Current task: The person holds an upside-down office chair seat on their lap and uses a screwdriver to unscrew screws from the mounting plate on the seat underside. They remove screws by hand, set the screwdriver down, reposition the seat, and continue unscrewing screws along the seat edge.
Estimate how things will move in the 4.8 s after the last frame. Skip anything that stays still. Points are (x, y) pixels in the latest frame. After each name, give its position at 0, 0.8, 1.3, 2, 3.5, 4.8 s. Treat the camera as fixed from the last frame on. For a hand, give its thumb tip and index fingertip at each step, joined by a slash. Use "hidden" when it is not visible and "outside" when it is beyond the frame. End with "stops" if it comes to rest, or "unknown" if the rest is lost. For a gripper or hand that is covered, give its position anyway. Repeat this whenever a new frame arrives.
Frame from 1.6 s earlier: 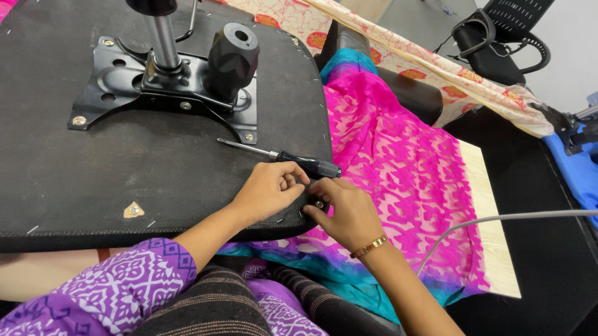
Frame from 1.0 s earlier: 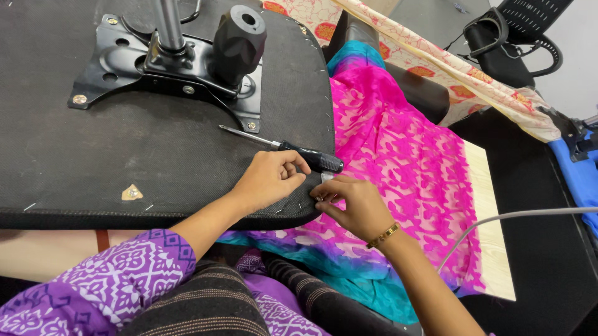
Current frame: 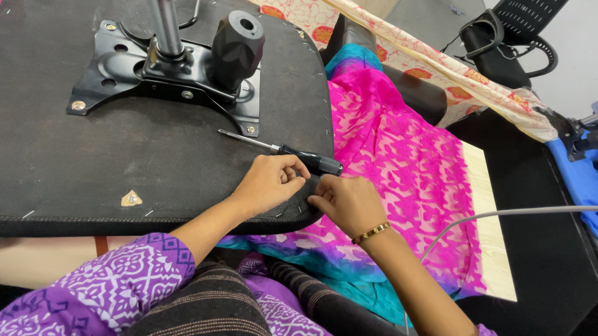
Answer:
black-handled screwdriver: (285, 150) (285, 150) (285, 150) (285, 150) (285, 150) (389, 153)
left hand: (301, 181)/(304, 179) (300, 182)/(304, 179) (301, 181)/(304, 179) (302, 182)/(305, 179) (322, 219)/(319, 201) (321, 206)/(320, 185)
right hand: (313, 201)/(322, 196) (311, 198)/(318, 184) (315, 197)/(325, 188) (319, 206)/(316, 200) (326, 179)/(342, 149) (415, 134)/(440, 112)

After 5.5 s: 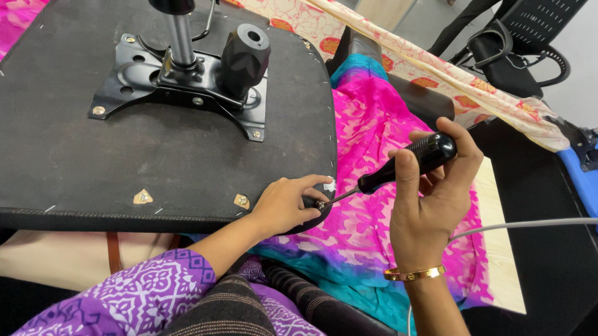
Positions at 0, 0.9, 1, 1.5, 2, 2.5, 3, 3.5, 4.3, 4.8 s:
black-handled screwdriver: (376, 180) (370, 186) (363, 183) (363, 168) (358, 164) (356, 157) (362, 161) (359, 163) stops
left hand: (315, 215)/(330, 179) (324, 215)/(330, 196) (330, 212)/(328, 201) (332, 209)/(326, 202) (333, 207)/(327, 204) (332, 207)/(326, 206) (331, 207)/(326, 204) stops
right hand: (402, 149)/(441, 123) (385, 152)/(420, 147) (379, 147)/(411, 139) (401, 158)/(411, 121) (389, 159)/(412, 106) (393, 141)/(402, 111) (390, 135)/(411, 108) (392, 124)/(398, 111) (373, 140)/(383, 123) (368, 147)/(381, 119)

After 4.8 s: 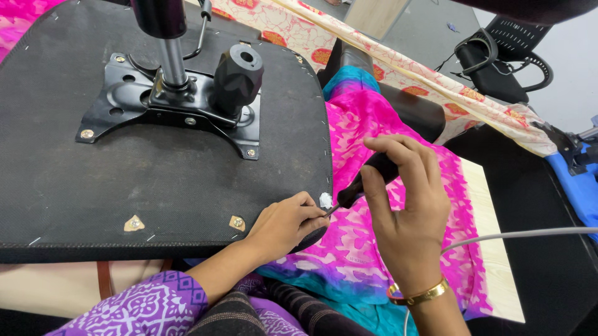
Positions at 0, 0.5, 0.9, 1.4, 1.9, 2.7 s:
right hand: (362, 170)/(374, 143) (374, 158)/(386, 128) (380, 180)/(382, 135) (389, 175)/(393, 131) (380, 163)/(384, 138) (362, 155)/(379, 140)

